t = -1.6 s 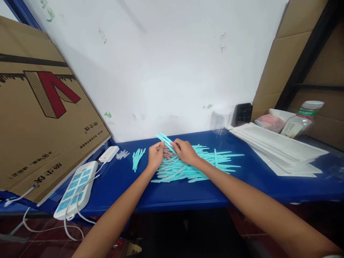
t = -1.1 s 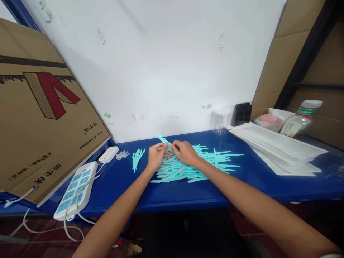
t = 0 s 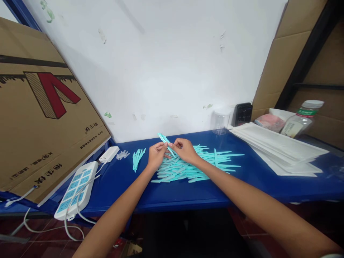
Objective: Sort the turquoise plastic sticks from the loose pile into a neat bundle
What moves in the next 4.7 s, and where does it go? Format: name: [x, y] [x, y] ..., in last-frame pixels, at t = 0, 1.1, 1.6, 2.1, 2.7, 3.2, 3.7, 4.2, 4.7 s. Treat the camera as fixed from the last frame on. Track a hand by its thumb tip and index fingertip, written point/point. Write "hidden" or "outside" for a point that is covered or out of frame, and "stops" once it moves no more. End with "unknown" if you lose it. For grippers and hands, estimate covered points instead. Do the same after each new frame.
bunch of turquoise plastic sticks: [168, 145] [170, 147] [169, 146] [159, 144] [140, 156] [142, 154] [141, 155] hidden hidden
left hand: [169, 144]/[170, 145] [169, 145]/[172, 144] [169, 145]/[171, 144] [161, 143]/[160, 141] [142, 152]/[138, 151] [147, 150]/[139, 151] [144, 154]/[141, 149] [148, 149]/[146, 147] [162, 151]/[166, 148]
right hand: [169, 144]/[175, 150] [168, 146]/[172, 147] [168, 146]/[171, 149] [170, 144]/[172, 149] [173, 144]/[179, 150] [173, 144]/[178, 150] [173, 145]/[177, 150] [177, 149]/[177, 146] [177, 150]/[178, 151]

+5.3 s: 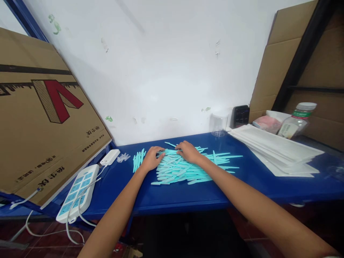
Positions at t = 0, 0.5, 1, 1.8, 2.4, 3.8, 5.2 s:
left hand: [165, 153]/[166, 150] [164, 153]/[164, 149] [164, 152]/[165, 152] [160, 146]/[161, 149] [159, 145]/[157, 152] [153, 142]/[154, 151] [160, 144]/[156, 154]
right hand: [178, 152]/[176, 150] [178, 152]/[176, 152] [178, 149]/[177, 150] [177, 145]/[176, 147] [173, 146]/[175, 152] [172, 146]/[175, 150] [169, 148]/[178, 154]

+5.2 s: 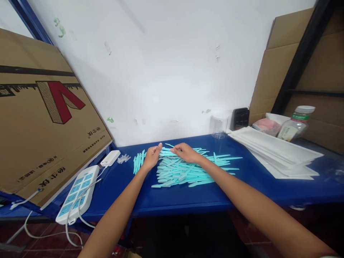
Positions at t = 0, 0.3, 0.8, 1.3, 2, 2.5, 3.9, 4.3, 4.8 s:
bunch of turquoise plastic sticks: [170, 152] [172, 148] [182, 143] [181, 144] [179, 144] [173, 142] [168, 148] stops
left hand: [161, 145]/[157, 155] [151, 142]/[151, 152] [141, 146]/[139, 154] [127, 151]/[124, 157] [129, 150]/[123, 152] [169, 150]/[170, 157] [167, 148]/[167, 154] [169, 148]/[170, 152] [169, 149]/[169, 153]
right hand: [170, 150]/[179, 155] [175, 145]/[184, 151] [183, 140]/[187, 146] [182, 141]/[185, 147] [181, 142]/[184, 147] [176, 140]/[178, 148] [172, 144]/[170, 150] [171, 147]/[170, 150] [169, 150]/[172, 154]

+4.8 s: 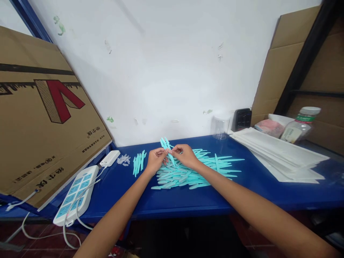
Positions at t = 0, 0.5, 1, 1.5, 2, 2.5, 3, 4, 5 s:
bunch of turquoise plastic sticks: [168, 150] [169, 150] [170, 151] [170, 151] [169, 151] [166, 151] [142, 154] [145, 161] hidden
left hand: [170, 150]/[170, 154] [170, 151]/[169, 153] [169, 150]/[171, 154] [169, 150]/[174, 157] [170, 150]/[175, 151] [167, 148]/[170, 149] [143, 151]/[142, 154] [145, 156]/[141, 159] [162, 156]/[163, 152]

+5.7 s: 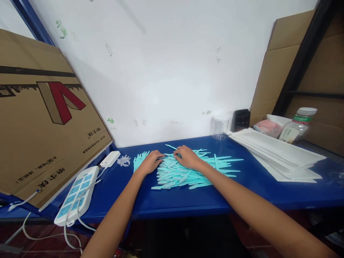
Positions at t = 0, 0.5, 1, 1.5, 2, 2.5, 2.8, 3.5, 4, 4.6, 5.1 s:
bunch of turquoise plastic sticks: [171, 156] [171, 155] [170, 154] [169, 151] [170, 151] [169, 147] [169, 149] stops
left hand: [162, 160]/[166, 158] [163, 158]/[165, 158] [161, 155]/[164, 155] [159, 153]/[162, 153] [162, 153]/[162, 153] [163, 151]/[162, 153] [162, 150]/[161, 155] [162, 150]/[162, 155] [161, 148]/[159, 155] [157, 145]/[160, 152] [158, 146]/[161, 154]
right hand: [176, 156]/[175, 158] [176, 156]/[175, 154] [177, 155]/[175, 152] [178, 155]/[179, 156] [178, 154]/[179, 156] [175, 149]/[176, 145] [174, 148]/[174, 149] [172, 152]/[176, 156] [172, 151]/[174, 153] [173, 148]/[174, 151] [172, 150]/[175, 154]

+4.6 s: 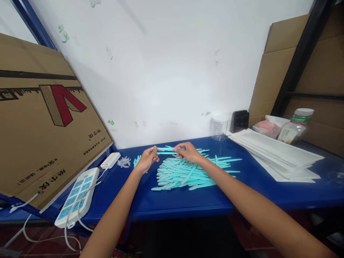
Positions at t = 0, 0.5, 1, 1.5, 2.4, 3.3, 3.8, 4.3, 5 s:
bunch of turquoise plastic sticks: [169, 150] [169, 152] [169, 153] [169, 152] [169, 153] [170, 160] [171, 161] stops
left hand: [157, 146]/[160, 153] [158, 147]/[161, 155] [160, 148]/[163, 149] [159, 148]/[157, 158] [157, 146]/[152, 156] [161, 150]/[155, 159] [163, 151]/[157, 160] stops
right hand: [173, 149]/[174, 152] [172, 151]/[175, 155] [171, 151]/[174, 155] [171, 150]/[174, 153] [172, 147]/[176, 155] [171, 153]/[174, 161] [169, 161]/[182, 163] [170, 165]/[178, 169] [170, 166]/[177, 171]

